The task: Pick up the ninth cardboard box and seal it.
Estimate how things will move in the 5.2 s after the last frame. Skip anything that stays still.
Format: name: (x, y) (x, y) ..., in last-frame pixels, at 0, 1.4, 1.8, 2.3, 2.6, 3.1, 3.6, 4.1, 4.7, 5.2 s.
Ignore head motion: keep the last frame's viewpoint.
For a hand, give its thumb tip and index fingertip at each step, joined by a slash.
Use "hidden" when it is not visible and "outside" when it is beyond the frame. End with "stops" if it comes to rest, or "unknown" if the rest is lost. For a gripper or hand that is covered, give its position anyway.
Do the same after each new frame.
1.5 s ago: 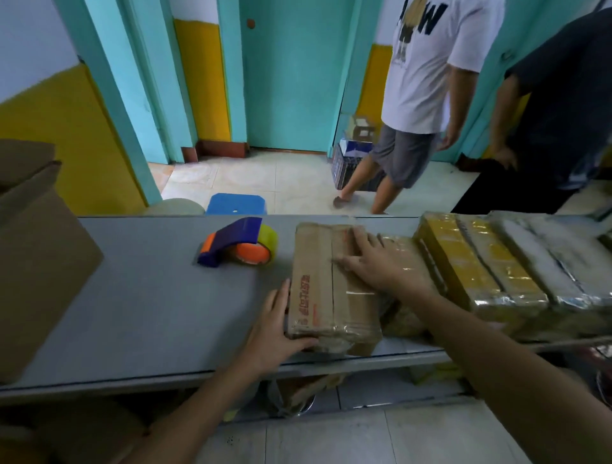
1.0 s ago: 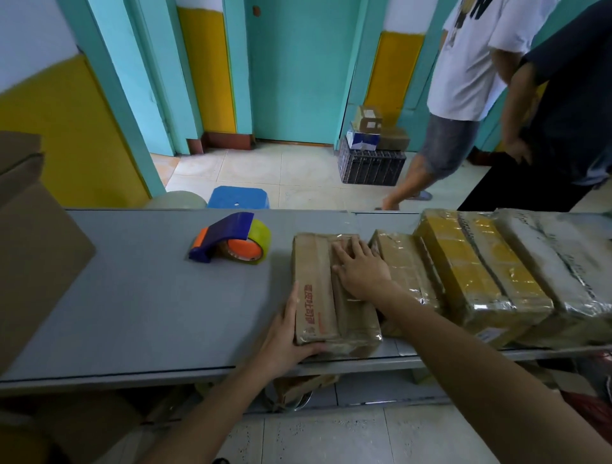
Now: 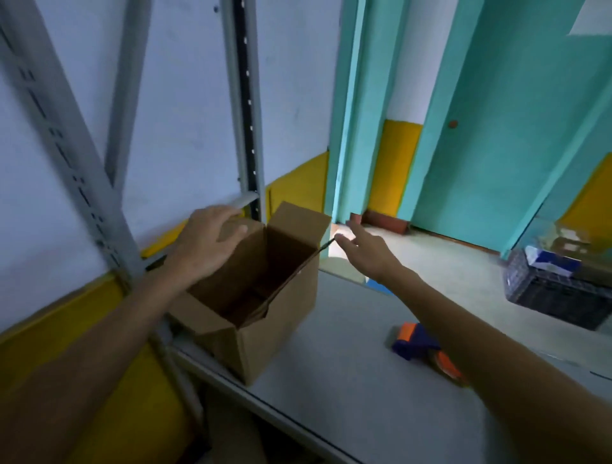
cardboard box with white labels and a torn flap: (256, 292) (340, 303) (336, 301) (334, 304) (344, 305) (331, 303) (338, 307) (346, 303) (406, 326) (394, 320)
blue and orange tape dispenser: (428, 350) (428, 350) (428, 350) (428, 350) (428, 350) (428, 350) (439, 348) (450, 339) (449, 265) (396, 265)
left hand: (244, 225)/(242, 212) (308, 290)/(283, 243) (293, 299)/(245, 247) (295, 299)/(273, 237) (306, 312)/(309, 294) (353, 314)/(326, 288) (322, 306)/(320, 275) (335, 309)/(315, 273) (365, 304)/(366, 270) (362, 299)/(360, 265)
right hand: (335, 233)/(344, 220) (388, 267)/(414, 228) (388, 247)/(415, 224) (388, 257)/(396, 268) (436, 233)/(431, 241) (367, 278)/(366, 260) (442, 355)/(446, 324) (439, 323)/(427, 309) (454, 269)/(424, 229) (408, 271)/(379, 236)

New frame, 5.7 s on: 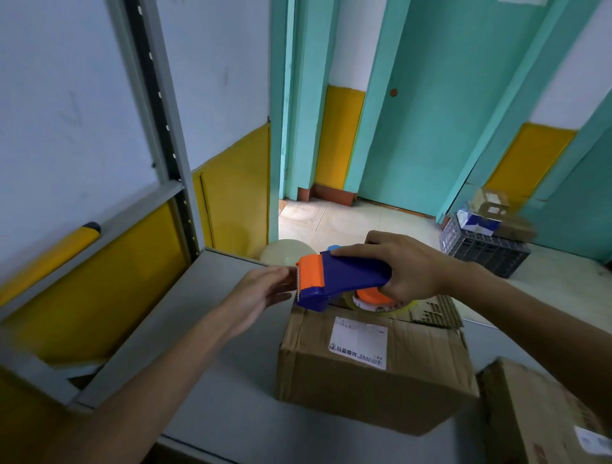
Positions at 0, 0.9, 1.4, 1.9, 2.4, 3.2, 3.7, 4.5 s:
blue and orange tape dispenser: (352, 280) (346, 266) (347, 287) (363, 282) (391, 296) (387, 304) (375, 293) (427, 301)
left hand: (288, 272)/(303, 271) (293, 268)/(300, 269) (293, 285)/(299, 282) (283, 285)/(282, 293) (281, 302)/(280, 309) (332, 360)/(334, 263) (311, 356)/(319, 272) (322, 273)/(323, 257)
right hand: (366, 286)/(328, 243) (353, 276)/(324, 227) (342, 296)/(319, 246) (360, 291)/(330, 246) (386, 304)/(353, 264) (375, 307)/(343, 269) (369, 284)/(335, 254) (406, 296)/(361, 268)

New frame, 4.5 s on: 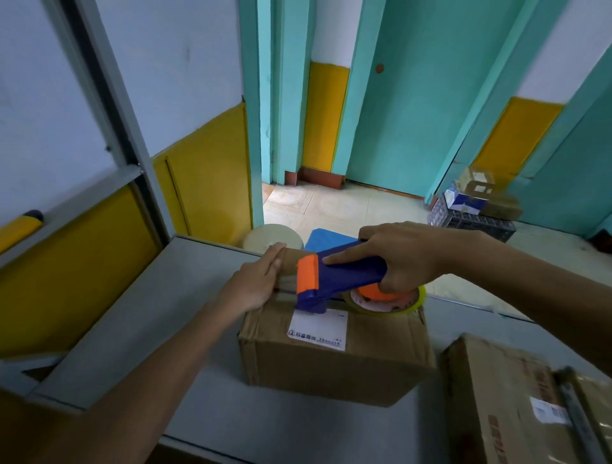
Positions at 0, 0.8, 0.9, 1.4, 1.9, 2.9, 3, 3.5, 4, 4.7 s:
cardboard box with white labels and a torn flap: (335, 330) (347, 327) (343, 326) (327, 322) (299, 307) (302, 308) (299, 308) (292, 307) (289, 305) (295, 312)
blue and orange tape dispenser: (356, 280) (459, 295) (459, 295) (432, 292) (416, 279) (438, 309) (424, 309) (421, 315) (409, 350) (420, 255)
left hand: (281, 256)/(285, 240) (379, 333)/(374, 257) (372, 343)/(376, 262) (341, 349)/(360, 265) (350, 296)/(333, 242) (355, 304)/(331, 242) (364, 305)/(346, 246) (379, 308)/(379, 286) (386, 311)/(380, 288) (311, 289)/(322, 251)
right hand: (359, 276)/(313, 250) (459, 298)/(433, 260) (459, 301)/(434, 260) (430, 307)/(403, 261) (417, 290)/(393, 248) (445, 319)/(416, 279) (430, 319)/(398, 277) (431, 321)/(397, 284) (410, 341)/(378, 323) (413, 250)/(390, 219)

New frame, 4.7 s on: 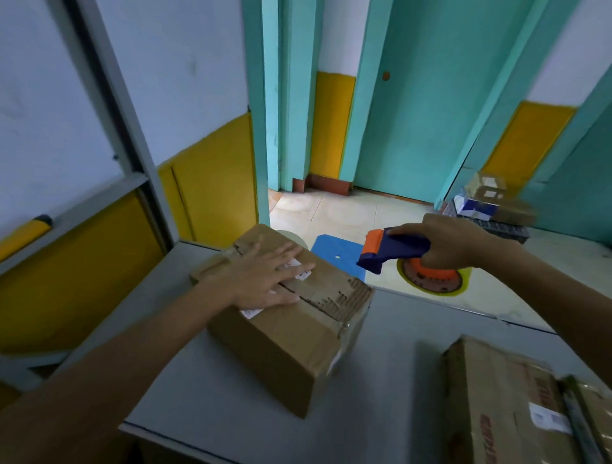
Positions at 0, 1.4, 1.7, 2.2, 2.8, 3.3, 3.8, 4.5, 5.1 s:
cardboard box with white labels and a torn flap: (285, 314) (294, 301) (294, 301) (294, 301) (294, 301) (292, 296) (290, 293) (295, 294) (297, 292)
blue and orange tape dispenser: (413, 258) (337, 290) (318, 335) (364, 333) (358, 321) (359, 319) (440, 305) (415, 337) (394, 341)
left hand: (301, 292)/(314, 254) (276, 267)/(288, 279) (246, 301)/(257, 316) (231, 323)/(238, 344) (237, 314)/(239, 341) (284, 278)/(285, 247) (288, 299)/(280, 262) (294, 295)/(289, 262) (276, 270)/(280, 248)
right hand: (405, 254)/(384, 222) (348, 289)/(318, 232) (344, 331)/(306, 272) (393, 354)/(348, 292) (384, 348)/(343, 290) (377, 335)/(338, 284) (448, 334)/(406, 279) (410, 344)/(386, 305) (377, 338)/(366, 302)

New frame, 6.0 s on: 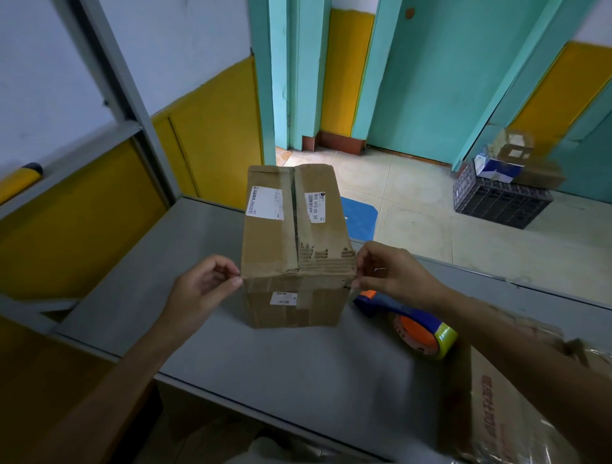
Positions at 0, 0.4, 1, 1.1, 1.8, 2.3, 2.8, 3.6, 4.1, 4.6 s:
cardboard box with white labels and a torn flap: (297, 247) (295, 247) (295, 245) (295, 244) (304, 241) (306, 243) (310, 237) (302, 238) (286, 238) (245, 231)
blue and orange tape dispenser: (409, 323) (409, 323) (409, 323) (409, 323) (409, 323) (409, 323) (409, 323) (409, 323) (406, 308) (429, 248)
left hand: (245, 280)/(239, 276) (250, 305)/(242, 279) (274, 305)/(240, 283) (285, 283)/(240, 278) (258, 287)/(251, 296) (267, 281)/(253, 289) (275, 268)/(284, 234) (293, 258)/(298, 240) (340, 266)/(320, 240) (194, 225)/(200, 203)
right hand: (350, 282)/(355, 271) (347, 293)/(354, 271) (323, 289)/(341, 263) (318, 276)/(337, 255) (286, 280)/(291, 247) (284, 286)/(287, 252) (358, 265)/(351, 235) (370, 263)/(373, 210) (394, 307)/(386, 272) (424, 242)/(408, 206)

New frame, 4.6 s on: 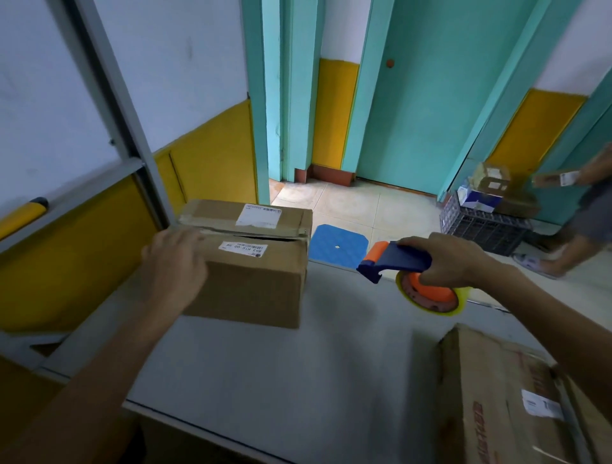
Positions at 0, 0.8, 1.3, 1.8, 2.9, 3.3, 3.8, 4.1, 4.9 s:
cardboard box with white labels and a torn flap: (241, 260) (308, 264) (303, 262) stops
blue and orange tape dispenser: (413, 275) (373, 253) (346, 234) (331, 233) (327, 253) (362, 263) (357, 261) (348, 266) (402, 238)
left hand: (192, 255)/(199, 235) (294, 286)/(314, 259) (296, 233)/(310, 241) (287, 241)/(294, 237) (274, 276)/(282, 269) (251, 279)/(252, 278) (254, 261)/(264, 277) (254, 271)/(256, 279) (242, 261)/(249, 308)
right hand: (410, 270)/(394, 236) (392, 273)/(368, 217) (361, 261)/(346, 196) (350, 262)/(333, 197) (349, 287)/(324, 222) (389, 297)/(356, 234) (387, 288)/(353, 230) (382, 291)/(345, 238) (427, 260)/(399, 210)

